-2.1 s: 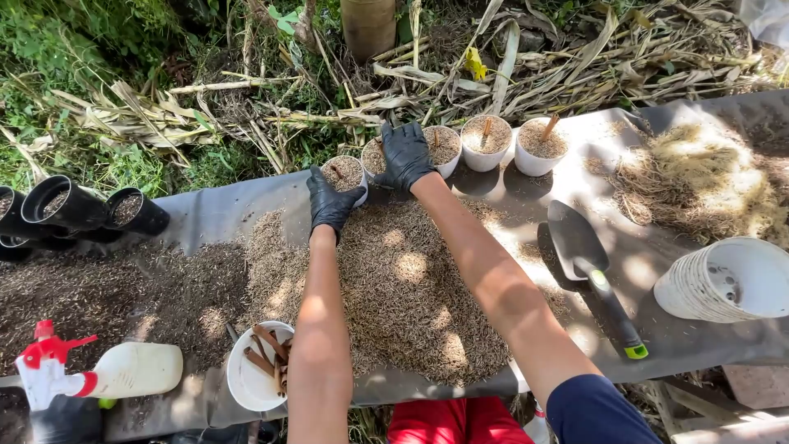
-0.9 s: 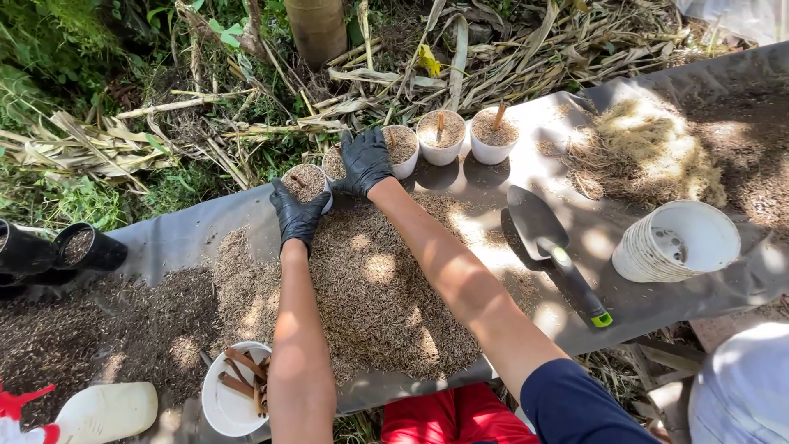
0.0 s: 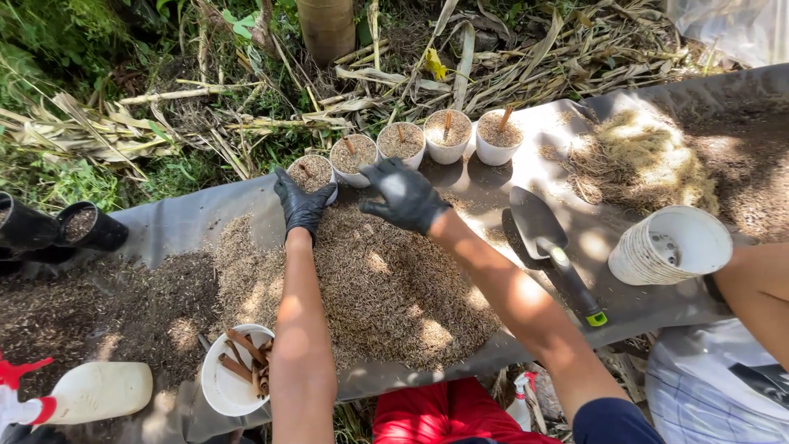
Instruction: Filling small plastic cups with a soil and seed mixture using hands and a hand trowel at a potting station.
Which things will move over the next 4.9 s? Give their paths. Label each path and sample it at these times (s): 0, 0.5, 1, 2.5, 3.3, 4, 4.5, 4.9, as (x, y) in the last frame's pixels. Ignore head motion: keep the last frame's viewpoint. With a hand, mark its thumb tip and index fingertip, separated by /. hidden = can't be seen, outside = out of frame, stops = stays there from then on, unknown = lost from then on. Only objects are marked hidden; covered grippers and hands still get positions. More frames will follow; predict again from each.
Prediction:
left hand: (341, 187)/(279, 167) (351, 207)/(298, 180) (414, 370)/(416, 360) (364, 381)/(368, 363) (368, 383)/(368, 361) (371, 387)/(366, 357) stops
right hand: (353, 208)/(362, 177) (597, 254)/(625, 225) (646, 253)/(697, 197) (430, 158)/(463, 99) (482, 144)/(514, 133) (480, 154)/(525, 106) (479, 158)/(525, 108) (524, 196)/(545, 157)

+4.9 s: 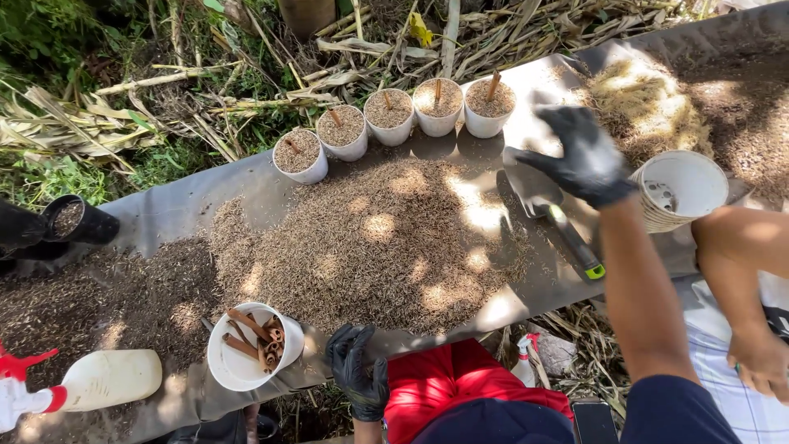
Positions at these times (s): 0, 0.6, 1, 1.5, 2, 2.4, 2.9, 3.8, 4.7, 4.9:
hand trowel with green accents: (547, 208) (547, 208) (547, 208) (547, 208) (547, 208) (547, 208) (547, 208) (572, 233) (507, 198) (495, 199)
white plastic cup with drainage holes: (683, 185) (666, 178) (678, 175) (683, 167) (546, 200) (481, 170) (499, 159) (505, 154) stops
right hand: (515, 154)/(535, 113) (634, 199)/(679, 141) (640, 194)/(686, 128) (658, 193)/(691, 130) (522, 211)/(533, 164) (465, 194)/(467, 141) (482, 189)/(498, 135) (580, 276)/(595, 250) (529, 227)/(535, 212) (517, 228)/(520, 200)

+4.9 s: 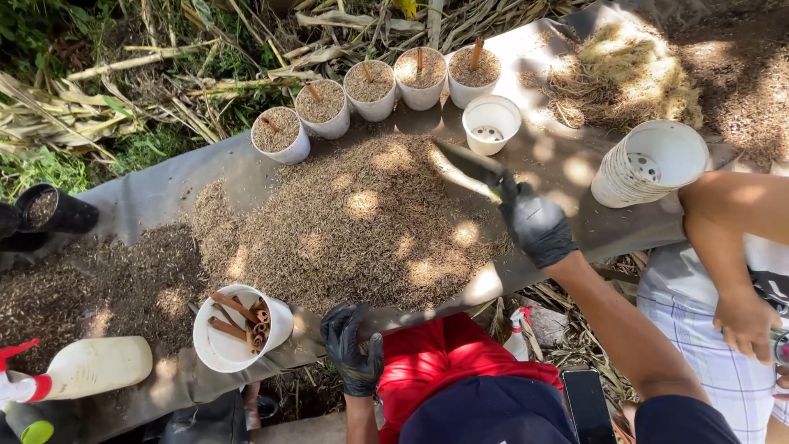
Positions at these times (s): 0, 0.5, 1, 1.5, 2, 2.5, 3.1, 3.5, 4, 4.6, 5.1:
hand trowel with green accents: (481, 173) (520, 180) (543, 192) (542, 210) (510, 215) (493, 239) (510, 230) (521, 211) (477, 242) (488, 202) (491, 213)
right hand: (504, 202)/(506, 173) (539, 210)/(557, 208) (572, 233)/(566, 208) (554, 261)/(553, 245) (531, 259)/(535, 260) (516, 277)/(511, 260) (520, 276)/(524, 249) (523, 265)/(535, 228) (491, 292)/(481, 268) (495, 250)/(492, 226) (505, 259)/(501, 232)

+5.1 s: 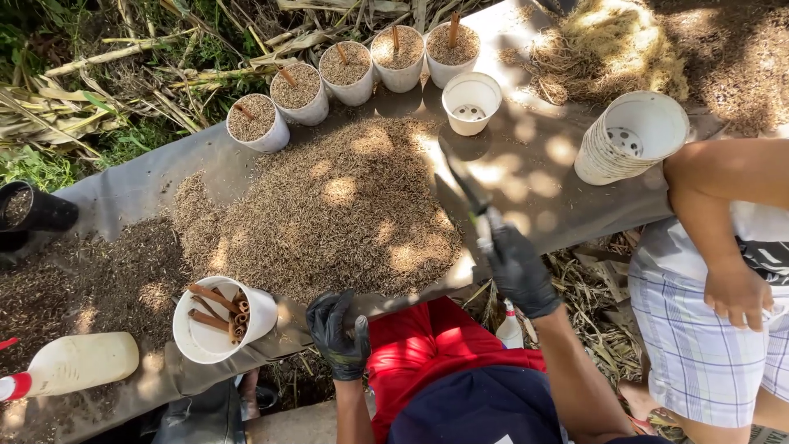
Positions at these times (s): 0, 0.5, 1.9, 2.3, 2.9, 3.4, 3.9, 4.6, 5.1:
hand trowel with green accents: (471, 191) (495, 211) (402, 306) (430, 268) (450, 231) (466, 207) (506, 254) (458, 198) (499, 204)
left hand: (356, 316)/(350, 292) (355, 317)/(349, 293) (302, 344)/(308, 305) (299, 342)/(307, 306) (299, 343)/(306, 308) (300, 342)/(309, 308) (307, 337)/(313, 308) stops
right hand: (484, 237)/(481, 210) (524, 264)/(524, 233) (472, 296)/(435, 294) (477, 251)/(453, 239) (511, 222)/(486, 212) (515, 221)/(497, 211) (542, 237)/(510, 231) (493, 174)/(467, 171) (496, 182)/(491, 183)

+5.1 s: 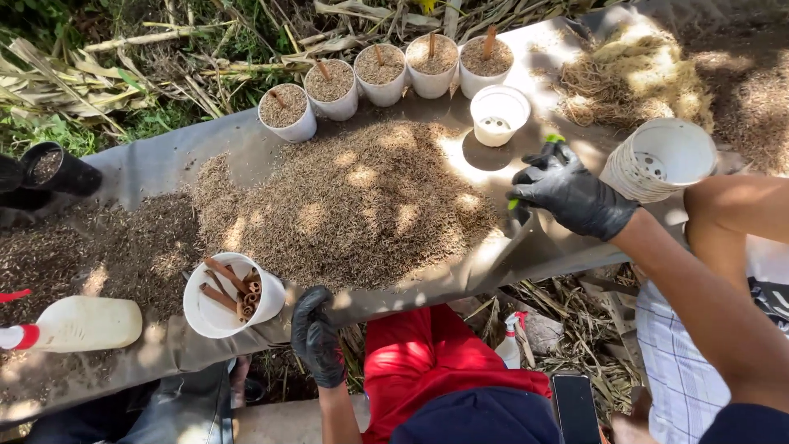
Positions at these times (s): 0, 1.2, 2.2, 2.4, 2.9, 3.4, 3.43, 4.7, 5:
hand trowel with green accents: (515, 216) (526, 215) (486, 223) (466, 211) (480, 204) (517, 175) (517, 174) (461, 195) (487, 199)
white plastic cup with drainage holes: (499, 115) (499, 115) (386, 241) (388, 298) (423, 290) (427, 226) (427, 224) (398, 204) (406, 207)
left hand: (313, 324)/(319, 296) (471, 193)/(472, 157) (352, 272)/(344, 256) (354, 320)/(355, 282) (451, 320)/(380, 253) (453, 247)/(387, 189) (456, 244)/(388, 187) (429, 220)/(352, 181) (433, 228)/(357, 181)
right hand: (515, 193)/(510, 195) (568, 245)/(549, 225) (514, 233)/(517, 228) (481, 219)/(489, 213) (501, 215)/(508, 205) (548, 177)/(544, 161) (550, 176)/(544, 157) (493, 201)/(488, 193) (517, 212)/(514, 195)

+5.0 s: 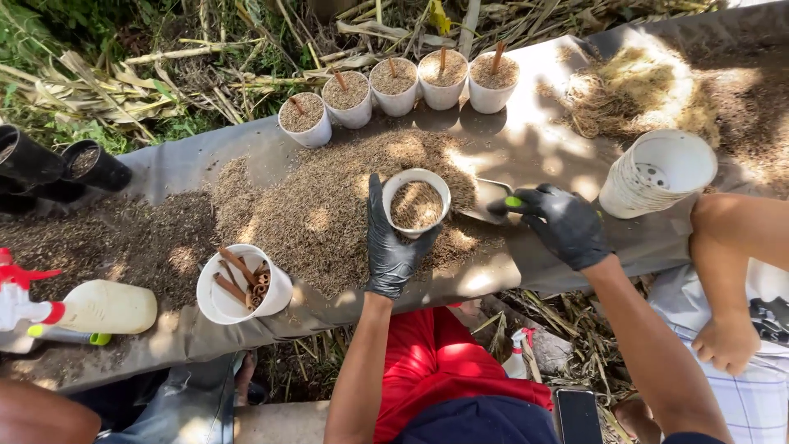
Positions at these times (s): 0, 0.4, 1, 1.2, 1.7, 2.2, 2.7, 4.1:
hand trowel with green accents: (496, 202) (550, 175) (538, 144) (544, 187) (474, 207) (552, 175) (551, 148) (512, 163)
white plastic cup with drainage holes: (415, 202) (441, 206) (431, 186) (418, 179) (418, 183) (447, 189) (453, 193) (489, 207)
left hand: (441, 224)/(370, 177) (462, 225)/(402, 186) (460, 205)/(390, 166) (448, 202)/(374, 161) (442, 203)/(374, 158) (469, 212)/(410, 161) (479, 216)/(416, 166) (501, 238)/(461, 175)
right hand: (524, 215)/(522, 198) (593, 189)/(585, 175) (597, 141)/(586, 128) (592, 180)/(589, 176) (507, 218)/(502, 203) (597, 189)/(592, 169) (611, 145)/(603, 133) (534, 197)/(540, 175)

